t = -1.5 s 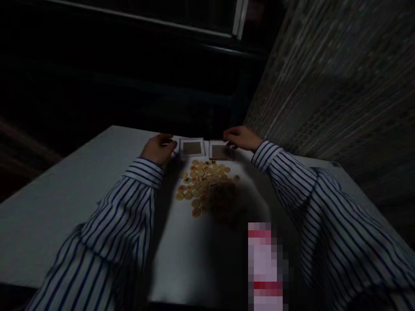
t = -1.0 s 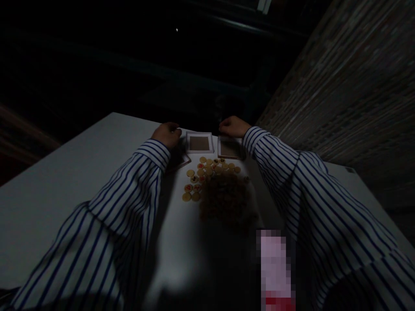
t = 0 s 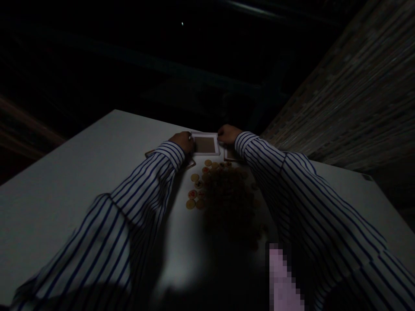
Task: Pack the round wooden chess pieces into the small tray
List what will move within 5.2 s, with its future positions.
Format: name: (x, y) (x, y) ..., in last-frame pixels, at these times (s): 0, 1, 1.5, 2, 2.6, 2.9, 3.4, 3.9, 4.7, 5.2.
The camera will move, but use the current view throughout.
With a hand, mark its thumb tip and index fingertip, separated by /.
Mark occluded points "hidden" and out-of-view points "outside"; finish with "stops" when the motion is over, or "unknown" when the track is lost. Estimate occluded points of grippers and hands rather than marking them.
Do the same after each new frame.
small white cardboard tray with brown bottom: (205, 144) (206, 137) (208, 124) (211, 116) (222, 120) (231, 125) (248, 138) (259, 147) (277, 164) (285, 175)
left hand: (194, 141)/(191, 137) (194, 137)/(193, 131) (191, 130)/(193, 120) (191, 128)/(190, 112) (200, 135)/(198, 117) (210, 140)/(208, 122) (230, 155)/(224, 136) (244, 168)/(236, 150) (263, 188)/(256, 169) (277, 205)/(269, 181)
right hand: (219, 140)/(218, 139) (221, 138)/(217, 131) (227, 126)/(223, 119) (233, 120)/(229, 113) (248, 133)/(246, 123) (260, 143)/(256, 131) (278, 159)/(275, 144) (292, 171)/(288, 155) (312, 192)/(305, 173) (321, 204)/(313, 186)

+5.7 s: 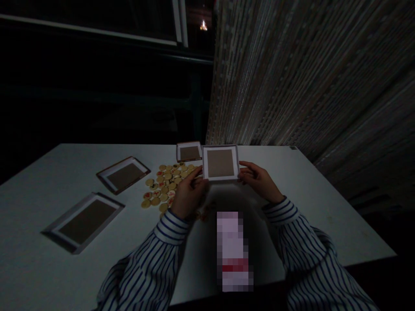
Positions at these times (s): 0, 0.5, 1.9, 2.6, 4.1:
small white cardboard tray with brown bottom: (220, 162) (228, 167) (232, 179) stops
left hand: (208, 180)/(203, 166) (216, 184)/(213, 171) (222, 191)/(223, 184) (222, 193)/(224, 185) (200, 188)/(201, 182)
right hand: (240, 176)/(237, 164) (247, 181)/(245, 170) (247, 189)/(243, 180) (248, 189)/(244, 182) (254, 184)/(252, 178)

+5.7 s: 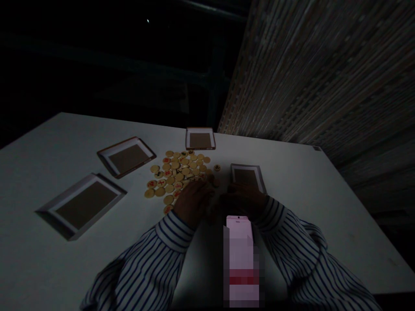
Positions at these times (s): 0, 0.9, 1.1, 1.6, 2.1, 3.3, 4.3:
small stack of round wooden chess pieces: hidden (224, 187) (227, 191) (235, 187) (245, 187) (260, 181) (261, 185)
left hand: (209, 196)/(212, 189) (219, 194)/(220, 190) (223, 195)/(224, 191) (231, 192)/(231, 189) (242, 188)/(244, 185) (230, 195)/(234, 192) (230, 195)/(235, 192)
right hand: (226, 204)/(225, 204) (224, 199)/(227, 190) (227, 202)/(230, 191) (239, 201)/(236, 190) (254, 193)/(250, 188) (262, 188)/(259, 184) (261, 190)/(260, 189)

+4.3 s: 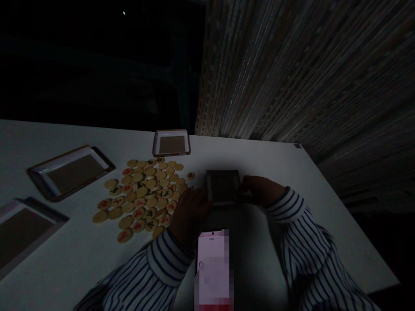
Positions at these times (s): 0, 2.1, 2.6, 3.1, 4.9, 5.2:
left hand: (206, 207)/(212, 204) (239, 197)/(240, 199) (239, 197)/(240, 199) (241, 198)/(243, 199) (239, 197)/(238, 199) (217, 187)/(219, 184)
right hand: (239, 199)/(239, 197) (239, 193)/(232, 177) (239, 197)/(231, 177) (240, 197)/(233, 177) (240, 195)/(233, 178) (245, 191)/(240, 177)

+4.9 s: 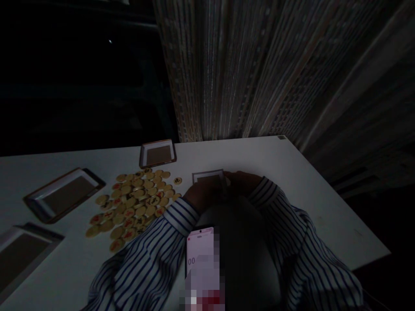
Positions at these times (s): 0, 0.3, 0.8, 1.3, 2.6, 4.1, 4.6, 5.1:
small stack of round wooden chess pieces: hidden hidden hidden hidden hidden (183, 219) (194, 210) (202, 204)
left hand: (223, 194)/(224, 196) (199, 188)/(203, 185) (134, 208)/(140, 198) (131, 236)/(140, 225) (147, 241)/(155, 229) (177, 219)/(186, 212) (191, 208)/(200, 202) (197, 202)/(204, 200)
right hand: (225, 193)/(218, 178) (229, 188)/(224, 175) (231, 175)/(224, 166) (222, 191)/(217, 185) (169, 240)/(174, 230) (188, 227)/(181, 215) (199, 216)/(195, 207) (204, 210)/(201, 198)

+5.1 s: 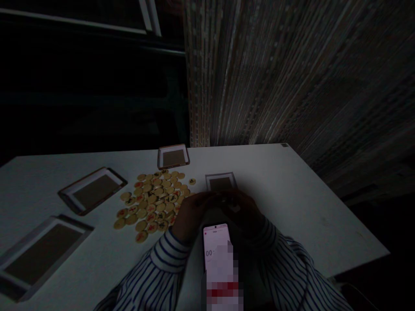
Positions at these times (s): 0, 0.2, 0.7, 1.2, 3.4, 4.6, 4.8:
small stack of round wooden chess pieces: (219, 200) (219, 198) (232, 186) (232, 184) hidden hidden hidden
left hand: (216, 197)/(220, 197) (217, 196)/(221, 194) (211, 202)/(214, 196) (211, 206)/(214, 199) (210, 208)/(214, 206) stops
right hand: (222, 205)/(219, 195) (223, 205)/(217, 193) (233, 193)/(229, 185) (233, 189)/(230, 186) (228, 198)/(228, 198) unknown

